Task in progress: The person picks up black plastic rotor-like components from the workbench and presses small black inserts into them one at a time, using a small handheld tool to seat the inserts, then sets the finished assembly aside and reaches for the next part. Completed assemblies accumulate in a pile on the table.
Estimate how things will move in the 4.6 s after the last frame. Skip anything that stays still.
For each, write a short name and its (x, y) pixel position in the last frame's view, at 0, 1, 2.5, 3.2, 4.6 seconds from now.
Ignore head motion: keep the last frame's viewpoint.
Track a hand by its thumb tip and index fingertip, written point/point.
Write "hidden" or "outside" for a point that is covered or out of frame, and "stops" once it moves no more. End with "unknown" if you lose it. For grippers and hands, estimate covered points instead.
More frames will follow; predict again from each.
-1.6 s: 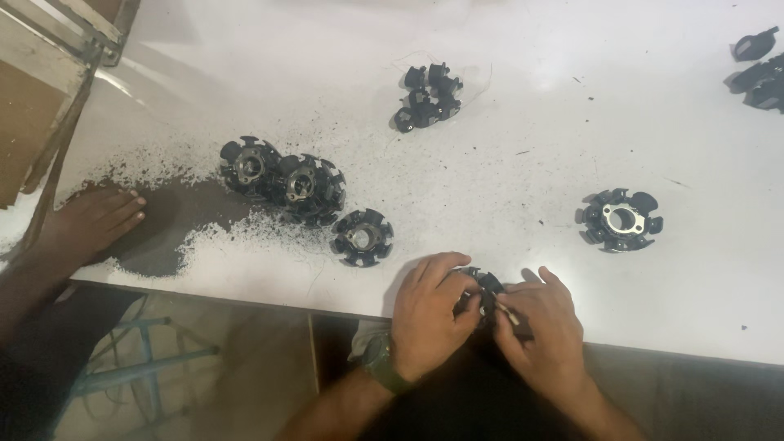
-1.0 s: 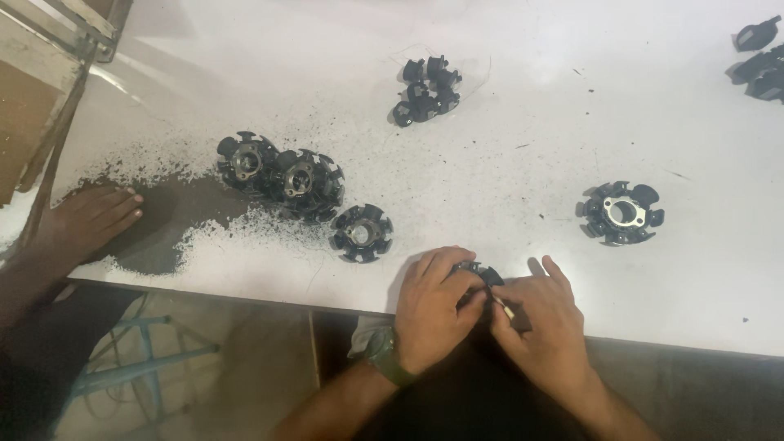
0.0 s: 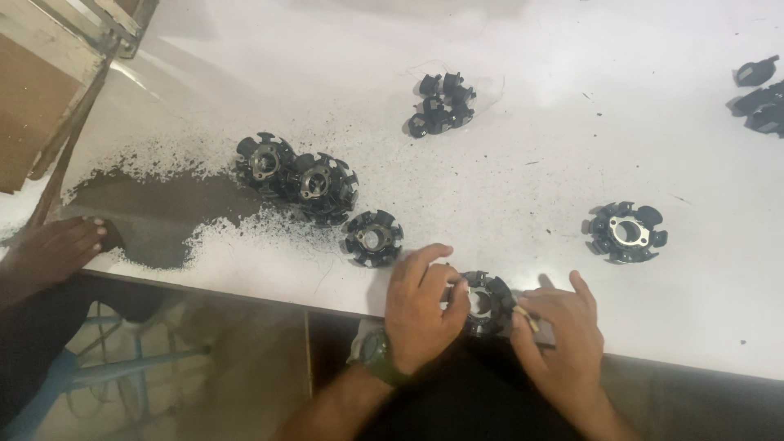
small cream-handled knife: (528, 317) (511, 300) (494, 317) (504, 311) (490, 295)
black rotor with metal hub: (480, 303) (474, 300) (472, 303) (474, 301) (578, 260)
black rotor with metal hub: (372, 239) (372, 239) (372, 239) (372, 239) (458, 278)
left hand: (465, 285)/(458, 279) (461, 287)/(463, 278) (456, 296)/(455, 290) (449, 292)/(445, 286) (460, 282)/(454, 271)
right hand: (518, 312)/(524, 299) (501, 296)/(509, 283) (481, 314)/(486, 297) (491, 310)/(495, 292) (481, 297)/(482, 277)

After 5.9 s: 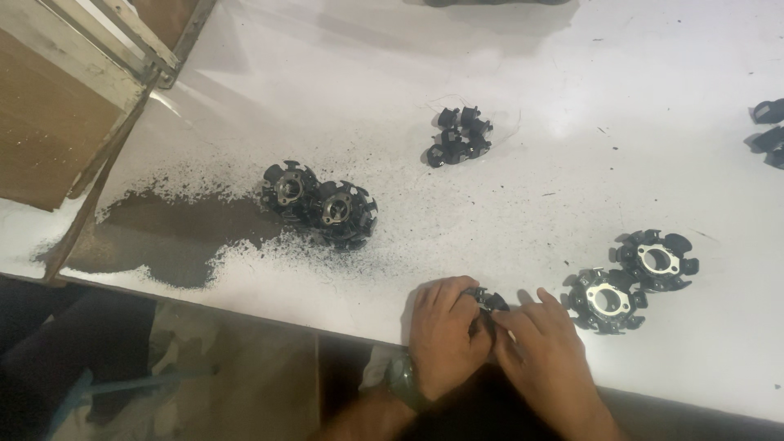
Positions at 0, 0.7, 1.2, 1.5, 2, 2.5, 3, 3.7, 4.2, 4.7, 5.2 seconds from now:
small cream-handled knife: (508, 333) (520, 323) (517, 338) (512, 338) (503, 337) (564, 333) (748, 344) outside (723, 340) (630, 332) (621, 334)
black rotor with metal hub: (606, 300) (606, 300) (606, 300) (606, 300) (606, 300) (606, 300) (606, 300) outside hidden hidden hidden
black rotor with metal hub: (483, 318) (481, 319) (489, 329) (486, 330) (481, 329) (488, 328) (634, 303) outside hidden hidden hidden
black rotor with metal hub: (655, 260) (655, 260) (655, 260) (655, 260) (655, 260) (655, 260) (655, 260) outside hidden hidden hidden
black rotor with metal hub: (339, 209) (339, 209) (339, 209) (339, 209) (339, 209) (339, 209) (339, 209) (339, 209) (339, 209) (335, 221) (410, 270)
left hand: (480, 322)/(474, 316) (474, 309)/(473, 298) (480, 315)/(478, 303) (476, 318)/(473, 308) (467, 324)/(464, 314) (506, 347)/(463, 274) (632, 348)/(638, 262) (770, 315)/outside (356, 320)/(314, 261) (363, 241)/(341, 200) (439, 313)/(409, 219)
right hand: (498, 331)/(498, 317) (506, 322)/(510, 307) (503, 336)/(507, 320) (499, 337)/(500, 315) (492, 334)/(492, 318) (556, 330)/(563, 320) (746, 347)/(760, 350) (780, 370)/outside (710, 347)/(727, 346) (634, 338)/(647, 332) (621, 343)/(639, 327)

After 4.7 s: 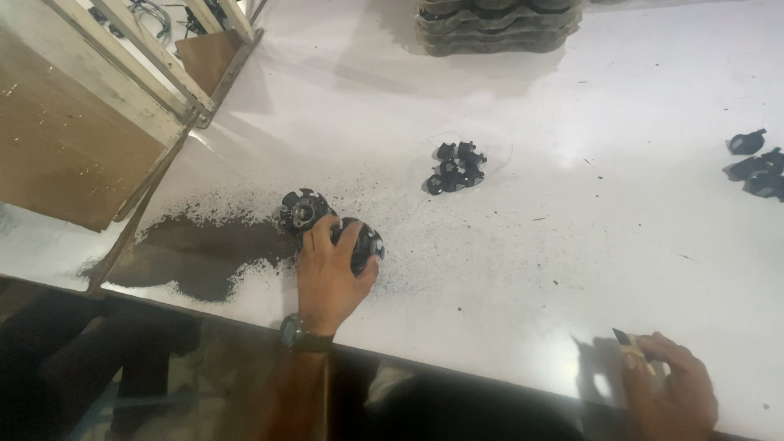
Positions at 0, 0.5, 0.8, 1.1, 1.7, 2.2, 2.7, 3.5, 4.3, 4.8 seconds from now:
small cream-handled knife: (631, 349) (616, 348) (579, 357) (535, 358) (532, 371) (532, 367) (528, 370) (536, 356) (532, 371) (528, 376)
black rotor with metal hub: (349, 243) (414, 284) (500, 348) (507, 346) (498, 346) (502, 345) (502, 345) (502, 347) stops
left hand: (373, 260)/(355, 224) (440, 324)/(412, 239) (520, 396)/(508, 304) (509, 352)/(506, 333) (499, 348)/(497, 337) (500, 344)/(496, 339) (498, 343)/(496, 339) (494, 351)/(496, 337) (491, 348)/(493, 333) (489, 353)/(489, 341)
right hand: (634, 355)/(647, 349) (616, 356)/(633, 341) (575, 362)/(584, 346) (534, 364)/(543, 348) (519, 366)/(527, 348) (520, 363)/(525, 344) (519, 366)/(521, 348) (523, 353)/(529, 336) (519, 362)/(523, 349) (513, 366)/(515, 351)

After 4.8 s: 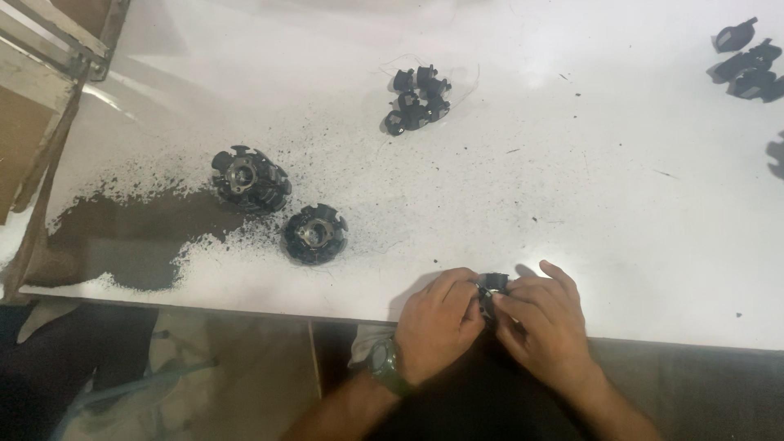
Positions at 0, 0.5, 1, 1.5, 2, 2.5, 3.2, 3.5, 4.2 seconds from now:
small cream-handled knife: (514, 321) (601, 268) (527, 312) (505, 318) (504, 313) (510, 314) (504, 315) (507, 314) (511, 314)
black rotor with metal hub: (489, 303) (591, 244) (612, 234) stops
black rotor with metal hub: (315, 233) (315, 228) (471, 299) stops
left hand: (473, 303)/(473, 291) (353, 246)/(295, 186) (486, 337)/(471, 266) (470, 300)/(466, 288) (480, 305)/(475, 295) (470, 299)/(467, 293) (472, 301)/(468, 293) stops
right hand: (499, 312)/(500, 299) (594, 268)/(603, 263) (516, 311)/(524, 298) (493, 312)/(495, 299) (492, 312)/(497, 294) stops

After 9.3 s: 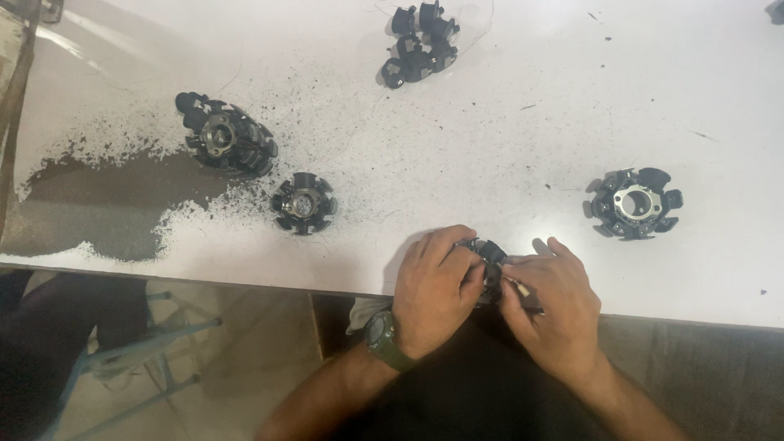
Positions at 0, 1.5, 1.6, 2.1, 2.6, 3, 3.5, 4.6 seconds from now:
left hand: (478, 268)/(471, 261) (473, 267)/(471, 260) (471, 267)/(469, 258) (473, 279)/(467, 264) (476, 289)/(474, 273) (478, 274)/(469, 265) (474, 278)/(470, 262) (471, 283)/(471, 271)

